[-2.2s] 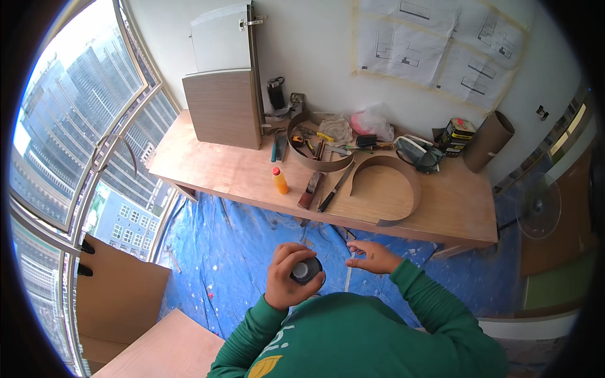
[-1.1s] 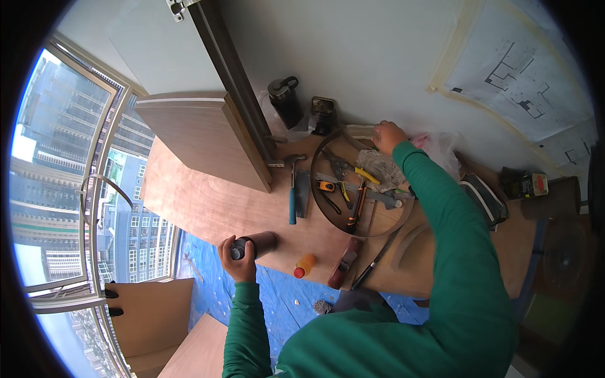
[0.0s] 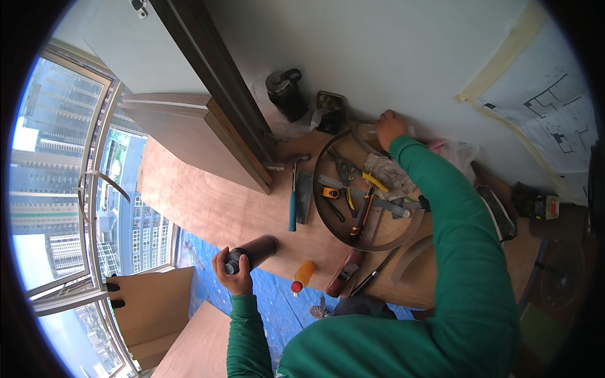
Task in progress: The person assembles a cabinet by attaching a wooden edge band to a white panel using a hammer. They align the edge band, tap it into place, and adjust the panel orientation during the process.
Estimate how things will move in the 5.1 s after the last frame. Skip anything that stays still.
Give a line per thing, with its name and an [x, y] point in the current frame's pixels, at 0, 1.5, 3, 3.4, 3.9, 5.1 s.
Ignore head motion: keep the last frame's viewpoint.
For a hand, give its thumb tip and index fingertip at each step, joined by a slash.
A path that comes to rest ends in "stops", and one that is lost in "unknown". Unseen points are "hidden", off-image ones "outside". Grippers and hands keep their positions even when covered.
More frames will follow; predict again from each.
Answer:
dark tumbler with grey lid: [251, 254] [250, 254] [412, 134] [402, 132] [397, 130] [397, 130]
clear plastic bottle with green cap: hidden [399, 144] [504, 221] [490, 204] [465, 173] hidden
small clear bottle of pale liquid: [369, 132] [369, 120] stops
plastic bag with pink contents: [454, 156] [454, 156] [454, 156] [454, 156] [454, 156] [458, 177]
left hand: [241, 256]/[227, 250] [243, 256]/[224, 248] [412, 139]/[408, 106] [403, 136]/[397, 105] [423, 177]/[429, 152] [452, 155]/[448, 153]
right hand: [381, 131]/[382, 128] [404, 146]/[406, 145] [499, 241]/[500, 238] [488, 225]/[488, 223] [464, 180]/[465, 179] [456, 198]/[459, 195]

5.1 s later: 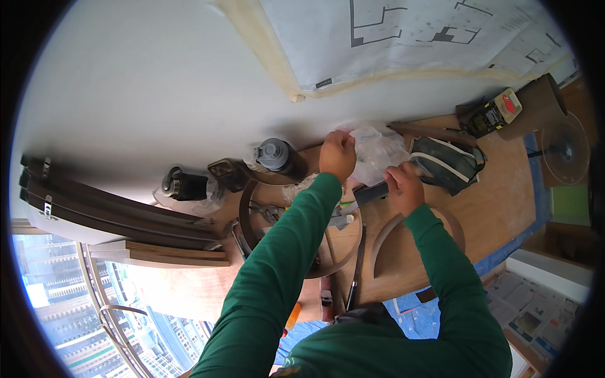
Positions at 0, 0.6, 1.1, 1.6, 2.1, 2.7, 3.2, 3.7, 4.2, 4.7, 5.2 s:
plastic bag with pink contents: [376, 154] [356, 144] [363, 143] [360, 149] stops
brown wood-grain panel: [156, 253] [156, 253] [156, 253] [156, 253] [156, 253] [156, 253] [156, 253] [156, 253] [156, 253] [151, 250] [149, 277]
white panel with blue marking: [108, 237] [108, 237] [108, 237] [108, 237] [108, 237] [108, 237] [108, 237] [108, 237] [108, 237] [108, 237] [121, 254]
left hand: [355, 139]/[352, 139] [381, 180]/[375, 167] [293, 369]/[300, 353] [304, 371]/[308, 369] outside outside [229, 371]/[226, 368] [161, 358]/[170, 353] [120, 279]/[109, 264] [128, 253]/[108, 237] [137, 295]/[115, 286]
right hand: [387, 176]/[387, 172] [370, 143]/[372, 129] [393, 150]/[391, 138] [294, 302]/[320, 295] outside [272, 374]/[275, 368] [206, 342]/[215, 337] [206, 335]/[208, 325] [199, 338]/[205, 330] [190, 322]/[195, 313] [114, 253]/[113, 243]

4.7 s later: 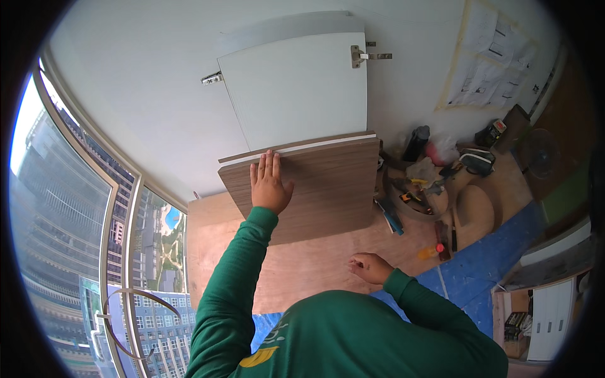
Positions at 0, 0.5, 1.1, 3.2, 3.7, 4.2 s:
brown wood-grain panel: [307, 192] [304, 216] [309, 246] [316, 221] [308, 192] [310, 189]
white panel with blue marking: [298, 146] [298, 170] [298, 187] hidden hidden hidden
left hand: [290, 181]/[275, 154] [293, 227]/[276, 201] [297, 269]/[287, 254] [284, 240]/[285, 216] [283, 179]/[278, 157] [281, 171]/[276, 149]
right hand: [349, 268]/[350, 261] [326, 148]/[327, 140] [309, 160]/[315, 141] unknown

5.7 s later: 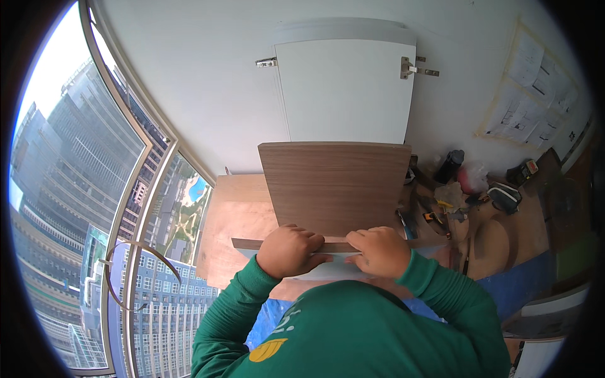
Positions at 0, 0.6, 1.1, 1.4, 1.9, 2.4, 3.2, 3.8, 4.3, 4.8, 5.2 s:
white panel with blue marking: [336, 263] [334, 253] [309, 245] [319, 243] [321, 241] [312, 243] [316, 249] [340, 247] [334, 246] [343, 250] [363, 250]
left hand: [327, 259]/[310, 249] [331, 250]/[314, 241] [277, 79]/[282, 84] [287, 70]/[291, 76] [288, 73]/[291, 77] [291, 90]/[295, 104] [279, 106]/[276, 114] [332, 250]/[325, 222] [334, 260]/[324, 225] stops
right hand: [347, 260]/[357, 247] [350, 251]/[357, 237] [350, 250]/[357, 238] [352, 249]/[358, 237] [354, 245]/[358, 231] [353, 248]/[357, 235] [342, 255]/[345, 243] [334, 257]/[338, 238] [340, 254]/[340, 239] [379, 234]/[385, 222] [446, 227]/[446, 227]

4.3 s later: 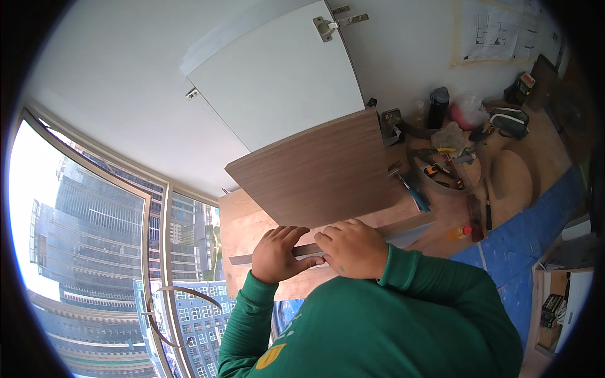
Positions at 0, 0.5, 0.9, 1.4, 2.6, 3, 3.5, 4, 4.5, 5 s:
white panel with blue marking: [320, 249] [332, 250] [355, 243] [358, 238] [363, 232] [342, 210] [288, 212] [305, 241] [307, 236] [309, 236]
left hand: [324, 263]/[305, 231] [321, 264]/[305, 233] [321, 264]/[303, 232] [316, 260]/[304, 229] [347, 243]/[320, 236] [296, 232]/[267, 227] [205, 252]/[206, 243] [240, 263]/[243, 255] [251, 257]/[253, 248] [256, 254]/[257, 246]
right hand: [328, 257]/[323, 242] [347, 236]/[350, 221] [449, 186]/[449, 185] [421, 242]/[420, 222] [426, 253]/[426, 245] [399, 253]/[397, 248] [392, 199]/[384, 189] [373, 232]/[374, 211] [379, 226]/[378, 206] [392, 222]/[389, 205]

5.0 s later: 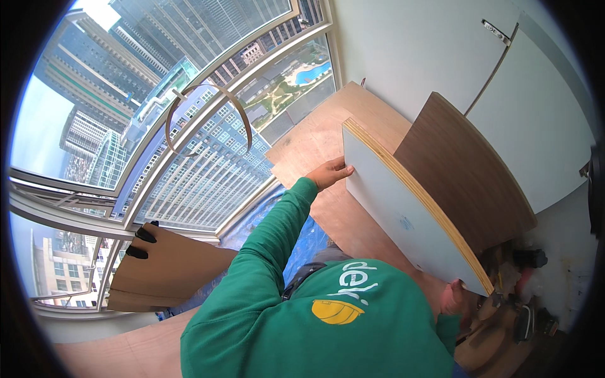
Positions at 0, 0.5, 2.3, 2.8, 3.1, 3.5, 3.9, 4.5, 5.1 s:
white panel with blue marking: [406, 213] [410, 213] [415, 224] [421, 222] [420, 225] [426, 223] [433, 234] [433, 243] [425, 246]
wood-grain edge band strip: [214, 86] [214, 86] hidden [357, 157] [366, 159] [376, 164] [371, 172] [362, 179] [365, 191]
right hand: [454, 282]/[463, 269] [474, 286]/[482, 269] [465, 286]/[470, 279] [462, 269]/[469, 261] [459, 262]/[468, 253] [471, 264]/[470, 251] [486, 282]/[475, 258] [479, 280]/[476, 275] [463, 275]/[477, 276]

